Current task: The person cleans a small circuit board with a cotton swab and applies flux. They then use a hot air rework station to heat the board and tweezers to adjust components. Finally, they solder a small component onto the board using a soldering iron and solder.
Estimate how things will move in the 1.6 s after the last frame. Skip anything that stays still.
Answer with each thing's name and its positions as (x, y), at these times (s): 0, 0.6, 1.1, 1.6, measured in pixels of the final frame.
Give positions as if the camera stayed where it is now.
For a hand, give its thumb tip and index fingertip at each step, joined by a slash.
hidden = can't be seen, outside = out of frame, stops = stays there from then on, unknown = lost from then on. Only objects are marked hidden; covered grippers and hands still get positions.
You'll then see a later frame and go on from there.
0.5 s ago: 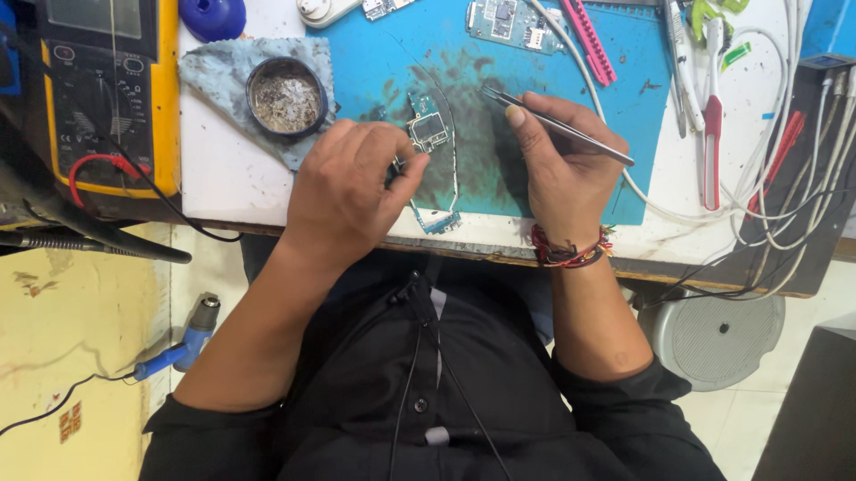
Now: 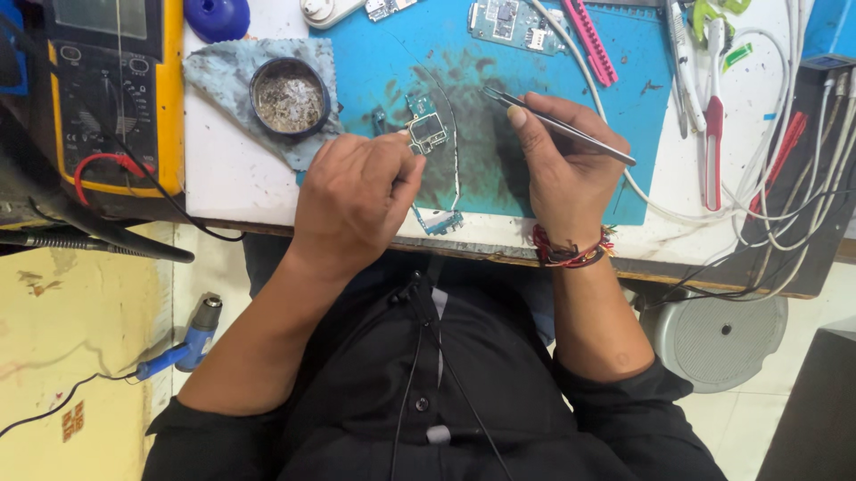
small cut-out circuit board: (431, 158) (448, 152) (449, 157) (451, 164)
metal tweezers: (560, 127) (561, 133) (551, 183) (545, 186)
left hand: (420, 161)/(401, 166) (450, 154)/(433, 133) (447, 170)/(440, 141) (459, 189)/(440, 153)
right hand: (516, 114)/(528, 97) (518, 122)/(532, 104) (508, 172)/(521, 152) (501, 177)/(515, 157)

